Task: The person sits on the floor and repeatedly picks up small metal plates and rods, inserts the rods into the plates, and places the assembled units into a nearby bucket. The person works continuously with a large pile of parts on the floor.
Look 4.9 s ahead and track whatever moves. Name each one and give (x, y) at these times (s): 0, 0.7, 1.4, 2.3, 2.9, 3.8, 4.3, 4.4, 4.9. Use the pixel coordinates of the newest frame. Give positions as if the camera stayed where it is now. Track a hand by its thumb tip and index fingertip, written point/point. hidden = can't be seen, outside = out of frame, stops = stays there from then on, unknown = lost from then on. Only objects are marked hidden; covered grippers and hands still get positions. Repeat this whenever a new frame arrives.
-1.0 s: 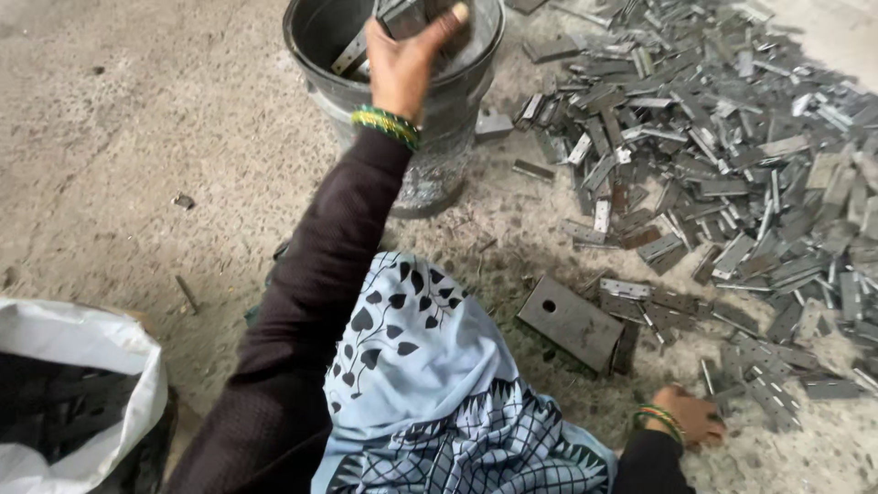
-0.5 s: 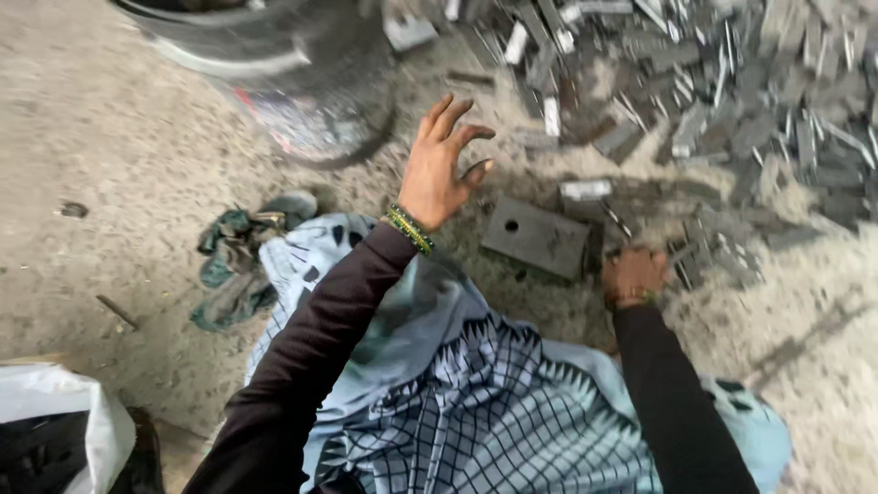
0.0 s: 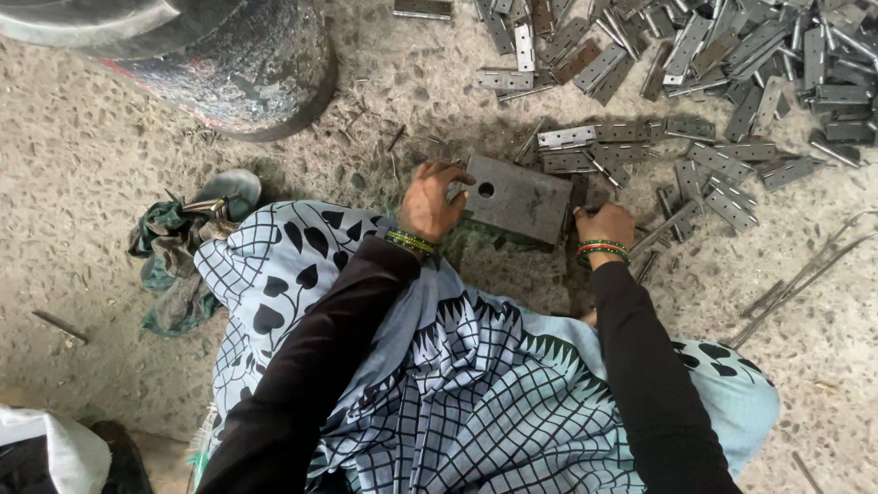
steel hinge: (578, 196) (580, 207) (540, 205) (532, 200) (552, 143) (503, 189) (506, 182) (509, 181) (520, 182)
short dark metal rod: (460, 188) (458, 185) (465, 195) (466, 193) (471, 190) (469, 181) (468, 175) (466, 174) (479, 183)
left hand: (462, 196)/(469, 181) (466, 196)/(470, 180) (468, 202)/(469, 185) (472, 202)/(470, 183) (478, 202)/(475, 186) (492, 190)/(482, 180) (492, 188)/(482, 176) (492, 186)/(485, 179) (504, 187)/(495, 177)
right hand: (575, 210)/(603, 216) (583, 190)/(605, 196) (539, 222)/(558, 199) (538, 201)/(550, 217) (539, 180)/(540, 184) (509, 205)/(513, 196) (522, 201)/(525, 196) (525, 195)/(525, 196) (537, 193)/(536, 185)

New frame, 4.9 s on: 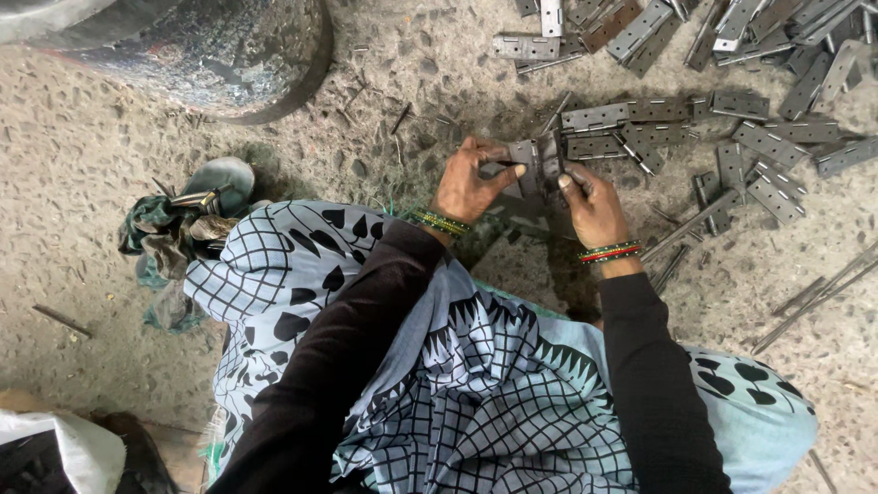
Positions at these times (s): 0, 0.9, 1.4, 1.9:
short dark metal rod: (494, 167) (512, 165) stops
left hand: (524, 174)/(512, 160) (531, 171)/(530, 154) (528, 172)/(529, 153) (531, 171)/(539, 152)
right hand: (562, 179)/(560, 167) (747, 216)/(720, 214) (708, 198)/(696, 202) (626, 199)/(636, 194)

